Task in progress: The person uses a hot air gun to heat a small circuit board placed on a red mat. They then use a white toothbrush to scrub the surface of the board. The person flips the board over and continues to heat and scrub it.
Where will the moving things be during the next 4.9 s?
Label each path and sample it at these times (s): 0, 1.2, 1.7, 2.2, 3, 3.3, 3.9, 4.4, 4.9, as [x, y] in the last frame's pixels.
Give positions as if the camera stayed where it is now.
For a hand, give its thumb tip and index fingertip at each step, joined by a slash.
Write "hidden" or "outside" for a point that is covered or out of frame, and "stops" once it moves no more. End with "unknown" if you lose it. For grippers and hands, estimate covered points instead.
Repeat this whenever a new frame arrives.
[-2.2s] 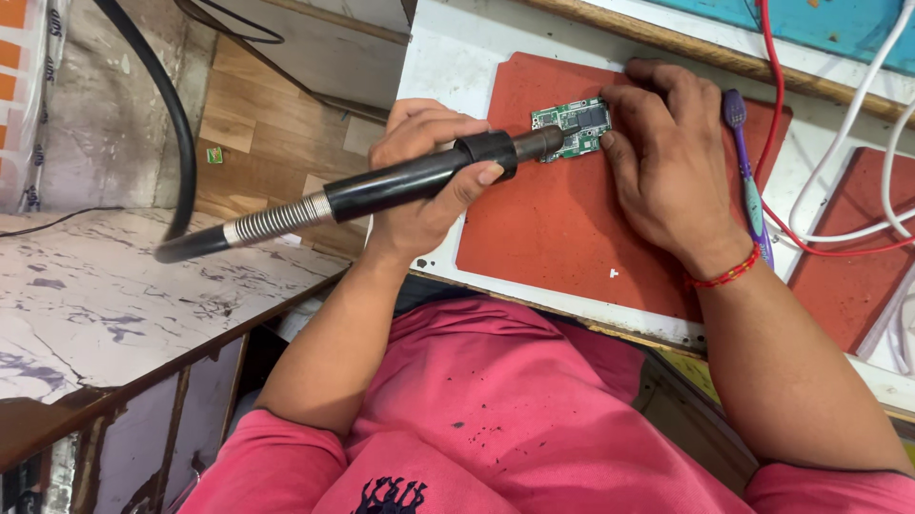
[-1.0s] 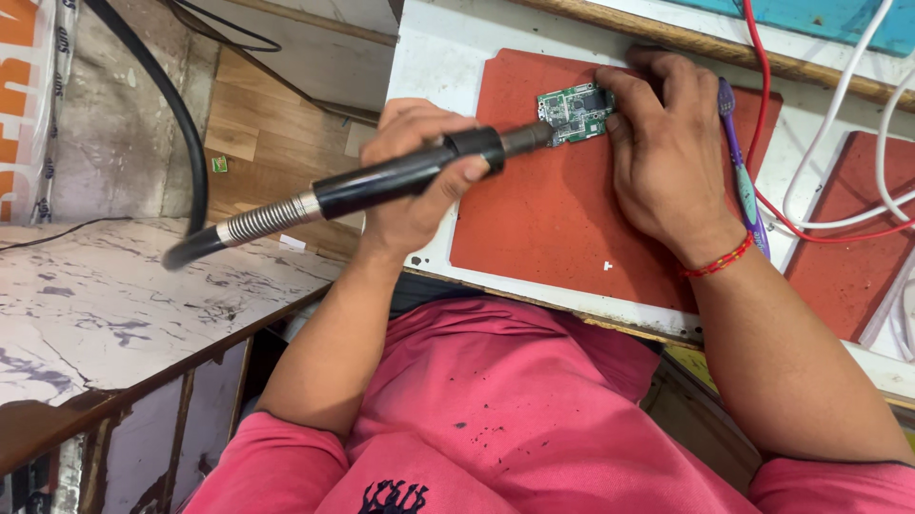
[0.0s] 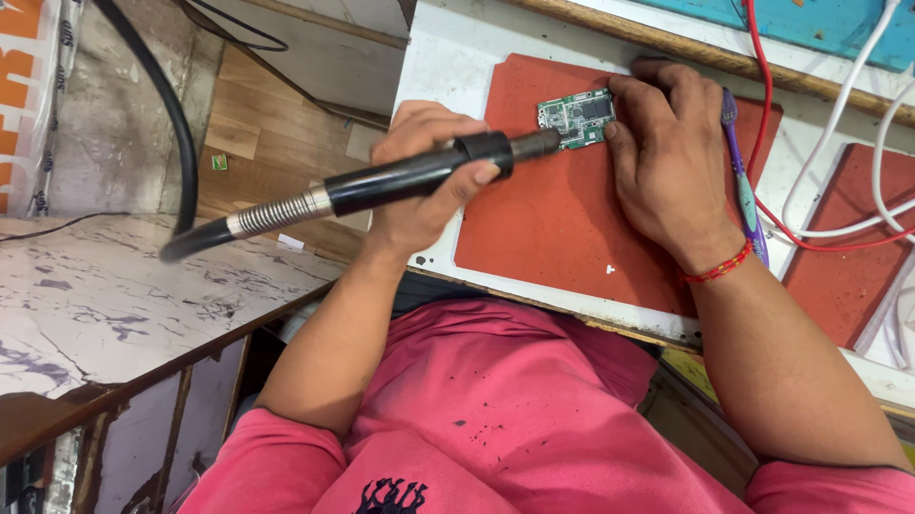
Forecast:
black hot air gun: [415, 176] [394, 155] [394, 158] [403, 158] [417, 166] [425, 175] [415, 158] [417, 162] [417, 165]
small green circuit board: [576, 119] [575, 119] [574, 118] [578, 118] [557, 134] [553, 137] [557, 141] [559, 141] [565, 119]
left hand: [486, 156]/[468, 123] [482, 141]/[463, 116] [482, 147]/[461, 115] [487, 148]/[468, 116] [494, 153]/[473, 119] [502, 170]/[486, 131] [501, 156]/[484, 124] [502, 158]/[481, 121] [500, 154]/[479, 116]
right hand: [612, 127]/[617, 88] [616, 126]/[607, 88] [615, 125]/[605, 90] [613, 126]/[619, 84] [589, 150]/[595, 108] [587, 153]/[588, 109] [595, 147]/[584, 104] [592, 148]/[587, 104] [588, 142]/[604, 107]

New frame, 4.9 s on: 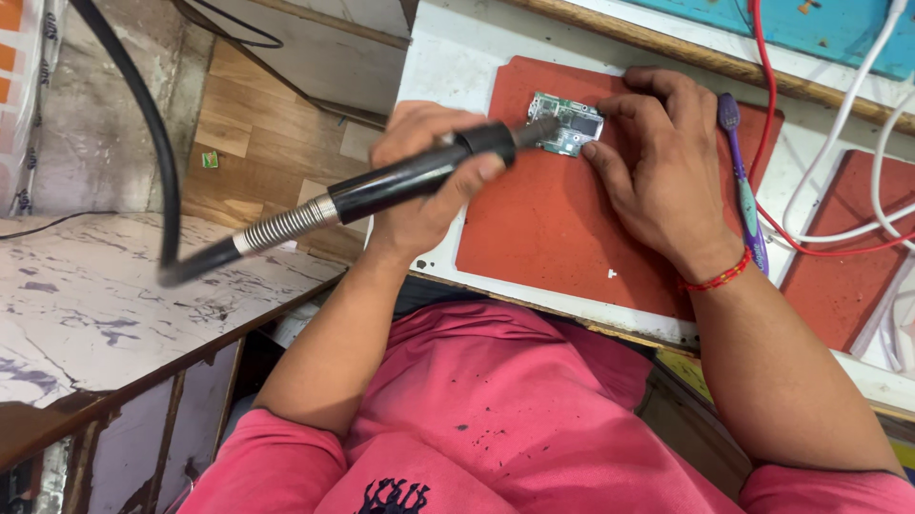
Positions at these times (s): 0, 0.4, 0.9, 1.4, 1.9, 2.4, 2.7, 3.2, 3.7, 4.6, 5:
left hand: [503, 163]/[480, 124] [487, 156]/[463, 121] [491, 166]/[470, 129] [492, 172]/[477, 133] [500, 173]/[483, 136] [505, 183]/[482, 138] [498, 167]/[476, 129] [497, 172]/[476, 130] [504, 174]/[487, 131] [502, 174]/[486, 135] [507, 183]/[492, 135]
right hand: [590, 149]/[606, 114] [607, 138]/[616, 101] [584, 167]/[587, 99] [602, 162]/[590, 101] [616, 163]/[594, 103] [611, 161]/[589, 100] [608, 162]/[593, 100] [602, 162]/[613, 96] [608, 150]/[611, 104] [598, 149]/[603, 112] [596, 153]/[601, 116]

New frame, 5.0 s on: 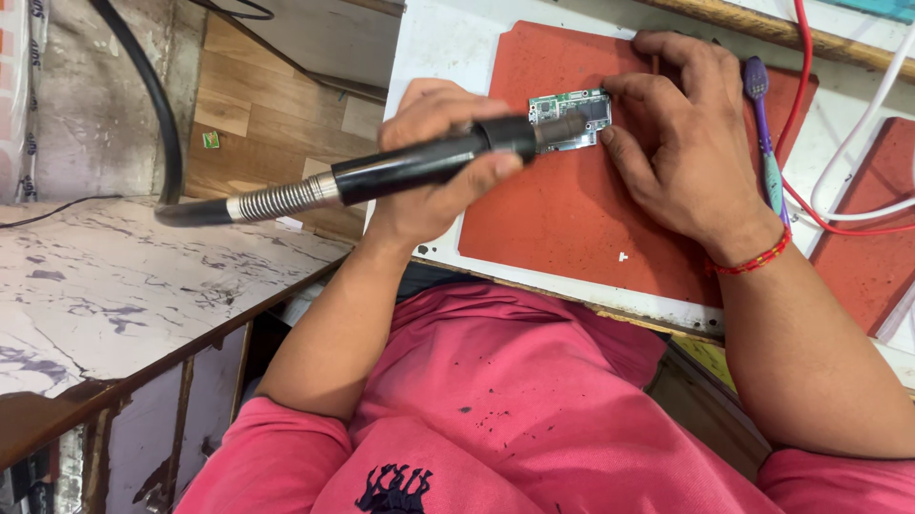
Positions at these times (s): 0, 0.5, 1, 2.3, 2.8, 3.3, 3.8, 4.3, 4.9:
small green circuit board: [570, 117] [570, 120] [568, 120] [570, 116] [592, 109] [600, 105] [604, 100] [603, 98] [603, 90]
left hand: [515, 165]/[498, 112] [514, 151]/[490, 107] [513, 156]/[493, 115] [502, 141]/[479, 100] [504, 149]/[484, 106] [518, 148]/[500, 113] [521, 153]/[497, 109] [511, 148]/[488, 109] [521, 151]/[496, 109]
right hand: [609, 129]/[615, 89] [608, 130]/[614, 91] [606, 130]/[612, 90] [616, 127]/[621, 84] [635, 120]/[635, 74] [611, 142]/[614, 68] [610, 134]/[617, 66] [618, 128]/[649, 49] [634, 120]/[650, 47]

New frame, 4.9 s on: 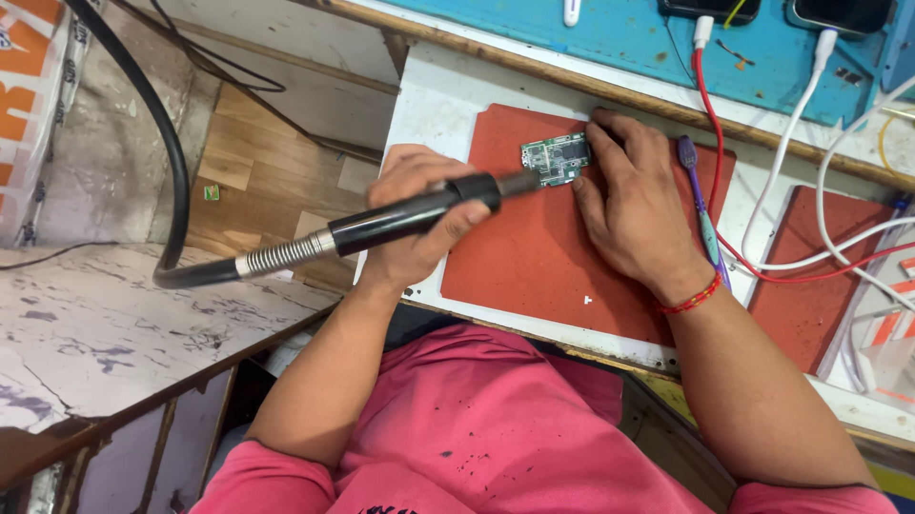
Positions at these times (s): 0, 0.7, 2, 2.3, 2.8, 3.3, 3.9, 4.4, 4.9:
black hot air gun: [412, 214] [409, 223] [369, 240] [387, 212] [397, 197] [405, 204] [419, 213] [409, 200] [410, 194]
small green circuit board: [556, 158] [555, 162] [521, 192] [544, 179] [554, 168] stops
left hand: [483, 208]/[464, 173] [477, 209]/[460, 179] [446, 221]/[430, 193] [470, 205]/[452, 176] [478, 195]/[462, 169] [480, 198]/[463, 172] [487, 199]/[469, 172] [484, 195]/[465, 161] [487, 194]/[467, 161]
right hand: [583, 183]/[591, 127] [582, 185]/[588, 127] [551, 207]/[557, 152] [569, 197]/[575, 144] [580, 186]/[585, 130] [580, 183]/[583, 129] [575, 187]/[572, 135] stops

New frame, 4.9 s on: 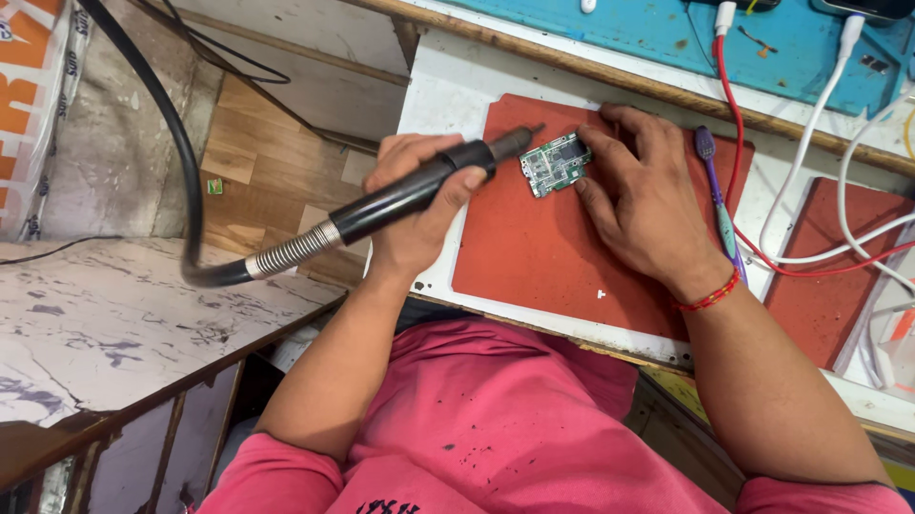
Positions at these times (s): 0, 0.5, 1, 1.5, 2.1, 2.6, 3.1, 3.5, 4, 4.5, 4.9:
black hot air gun: [410, 193] [417, 194] [415, 198] [413, 204] [407, 198] [409, 193] [414, 197] [415, 191] [418, 195] [425, 207] [412, 197]
right hand: [581, 185]/[581, 131] [580, 187]/[581, 131] [579, 189]/[581, 125] [584, 178]/[585, 121] [596, 164]/[596, 117] [597, 165]/[590, 123] [584, 180]/[578, 140] [579, 187]/[577, 146] [581, 184]/[576, 145] stops

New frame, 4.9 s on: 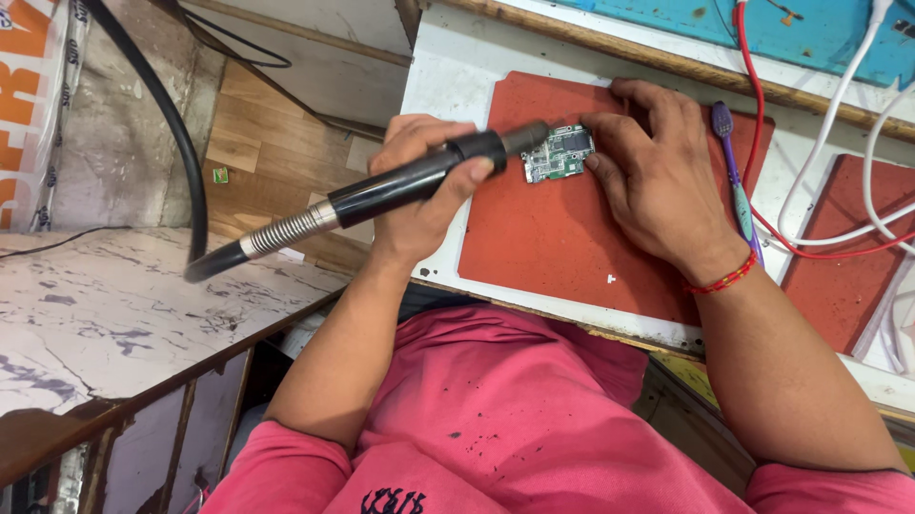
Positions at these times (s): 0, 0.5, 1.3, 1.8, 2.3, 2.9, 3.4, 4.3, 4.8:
black hot air gun: [415, 181] [428, 197] [422, 194] [421, 185] [459, 229] outside outside outside outside
small green circuit board: [558, 153] [569, 139] [578, 139] [560, 157] [552, 169] stops
white toothbrush: outside outside outside outside outside outside outside outside [676, 91]
left hand: [500, 179]/[480, 145] [506, 189]/[484, 147] [497, 188]/[474, 149] [500, 186]/[479, 147] [531, 235]/[512, 184] [180, 17]/outside outside outside [594, 222]/[593, 179]
right hand: [592, 161]/[588, 119] [604, 154]/[604, 110] [612, 150]/[609, 102] [595, 169]/[592, 126] [533, 244]/[554, 165] [621, 171]/[730, 110] [587, 199]/[642, 135] [590, 179]/[615, 126] [641, 162]/[647, 118]

